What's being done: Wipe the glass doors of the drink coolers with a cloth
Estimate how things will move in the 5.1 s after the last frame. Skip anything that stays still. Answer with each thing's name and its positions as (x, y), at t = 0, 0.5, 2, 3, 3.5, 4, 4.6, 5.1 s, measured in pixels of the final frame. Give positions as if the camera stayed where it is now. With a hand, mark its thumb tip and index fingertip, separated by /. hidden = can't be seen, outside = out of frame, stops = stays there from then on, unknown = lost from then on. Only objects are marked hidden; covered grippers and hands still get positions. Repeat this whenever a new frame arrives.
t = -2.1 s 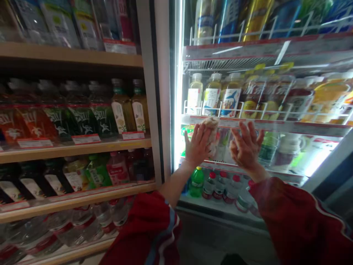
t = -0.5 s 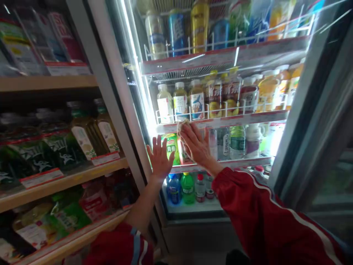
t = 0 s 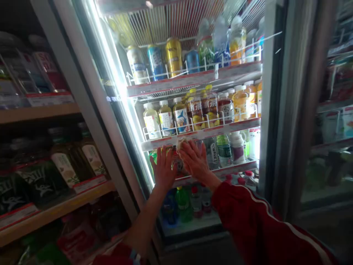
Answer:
beige cleaning cloth: (183, 146) (195, 141) (271, 129) (226, 126) (202, 126) (176, 133) (153, 139) (137, 143)
left hand: (176, 161)/(171, 149) (189, 158)/(186, 144) (210, 152)/(213, 137) (192, 151)/(191, 136) (169, 151)/(163, 138) (158, 158)/(152, 145) (148, 162)/(140, 149) (139, 166)/(129, 152)
right hand: (185, 158)/(179, 150) (198, 154)/(193, 145) (263, 137)/(274, 124) (224, 139)/(225, 124) (202, 140)/(201, 126) (179, 145)/(173, 135) (159, 152)/(149, 142) (145, 154)/(132, 148)

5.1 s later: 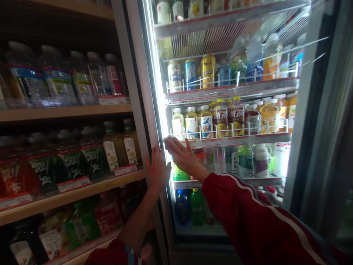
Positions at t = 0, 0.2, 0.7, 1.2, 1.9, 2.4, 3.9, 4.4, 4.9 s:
beige cleaning cloth: (169, 141) (175, 128) (186, 125) (206, 132) (224, 137) (252, 138) (253, 167) (212, 177) (188, 185)
left hand: (167, 161)/(162, 148) (165, 162)/(159, 148) (170, 162)/(167, 149) (184, 162)/(183, 149) (200, 163)/(199, 149) (211, 165)/(213, 150) (223, 195)/(224, 179) (199, 200)/(198, 184) (182, 206)/(179, 189)
right hand: (174, 151)/(165, 145) (175, 141)/(167, 133) (185, 141)/(178, 131) (204, 145)/(201, 134) (221, 149)/(220, 137) (243, 151)/(248, 138) (251, 179)/(252, 166) (217, 189)/(208, 178) (196, 194)/(185, 187)

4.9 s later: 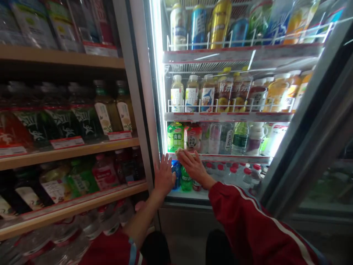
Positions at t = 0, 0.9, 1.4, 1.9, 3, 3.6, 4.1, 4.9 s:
beige cleaning cloth: (180, 155) (162, 153) (189, 141) (202, 137) (218, 141) (242, 137) (254, 137) (288, 140)
left hand: (172, 171)/(172, 158) (158, 169)/(156, 155) (172, 166)/(171, 152) (181, 165)/(181, 150) (195, 162)/(198, 148) (209, 157)/(215, 144) (220, 155)/(228, 142) (236, 156)/(244, 143)
right hand: (186, 163)/(177, 155) (169, 160)/(160, 154) (189, 153)/(182, 144) (199, 151)/(196, 142) (216, 151)/(215, 140) (234, 148)/(237, 136) (246, 147)/(250, 135) (274, 147)/(285, 137)

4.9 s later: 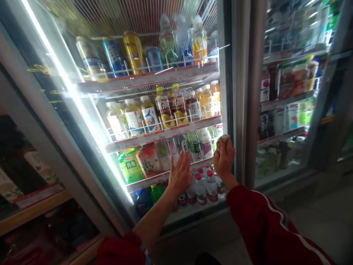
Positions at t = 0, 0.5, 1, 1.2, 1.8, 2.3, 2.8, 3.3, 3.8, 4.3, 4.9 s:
beige cleaning cloth: (223, 142) (226, 132) (203, 128) (196, 124) (133, 147) (116, 139) (92, 134) (82, 126) (69, 123) (79, 120) (115, 127)
left hand: (188, 171)/(191, 156) (187, 168)/(189, 155) (174, 166)/(176, 150) (170, 167)/(171, 152) (147, 162)/(145, 149) (125, 156)/(123, 143) (109, 145)/(97, 130) (103, 138)/(90, 123) (94, 135)/(78, 119) (104, 135)/(92, 119) (129, 141)/(123, 125)
right hand: (216, 151)/(220, 140) (220, 142)/(223, 131) (200, 139)/(200, 126) (190, 138)/(192, 123) (137, 167)/(135, 145) (144, 150)/(137, 136) (145, 149)/(135, 138) (144, 134)/(134, 119) stops

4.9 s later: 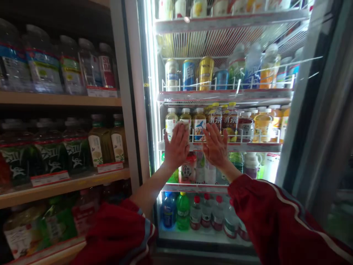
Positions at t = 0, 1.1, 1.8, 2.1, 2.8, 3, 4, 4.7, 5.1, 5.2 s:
beige cleaning cloth: (181, 130) (185, 137) (172, 138) (169, 139) (180, 141) (175, 135) (209, 129) (218, 128) (236, 126) (232, 127)
left hand: (188, 144)/(189, 130) (189, 152)/(189, 139) (180, 151)/(177, 139) (180, 153)/(177, 140) (169, 151)/(164, 135) (166, 146)/(163, 133) (188, 141)/(188, 127) (207, 141)/(210, 125) (212, 142)/(216, 126) (214, 142)/(218, 126)
right hand: (202, 143)/(202, 127) (205, 144)/(204, 129) (205, 144)/(203, 130) (204, 144)/(203, 131) (175, 148)/(175, 136) (170, 147)/(170, 135) (203, 141)/(202, 129) (215, 140)/(212, 129) (230, 139)/(230, 126) (227, 139)/(226, 127)

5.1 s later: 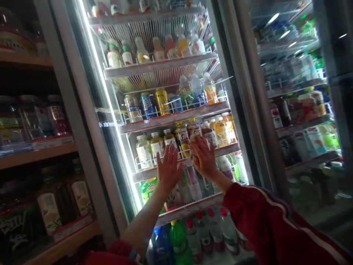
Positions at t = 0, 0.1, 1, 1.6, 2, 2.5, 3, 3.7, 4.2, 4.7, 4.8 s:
beige cleaning cloth: (195, 141) (193, 143) (225, 133) (238, 126) (219, 127) (208, 125) (188, 126) (153, 135) (139, 145) (129, 154) (132, 157)
left hand: (180, 161)/(178, 147) (182, 161)/(180, 147) (184, 161)/(180, 147) (184, 161)/(181, 147) (184, 161)/(182, 147) (181, 161)/(179, 147) (159, 158)/(153, 144) (144, 161)/(135, 148) (132, 167)/(123, 154) (123, 176)/(114, 163) (123, 178)/(115, 164)
right hand: (195, 154)/(191, 143) (193, 155)/(188, 144) (222, 145)/(220, 134) (234, 137)/(236, 124) (220, 138)/(217, 126) (208, 135)/(205, 122) (188, 136)/(184, 123) (157, 147)/(149, 135) (142, 158)/(132, 147) (134, 164)/(125, 157) (136, 166)/(126, 160)

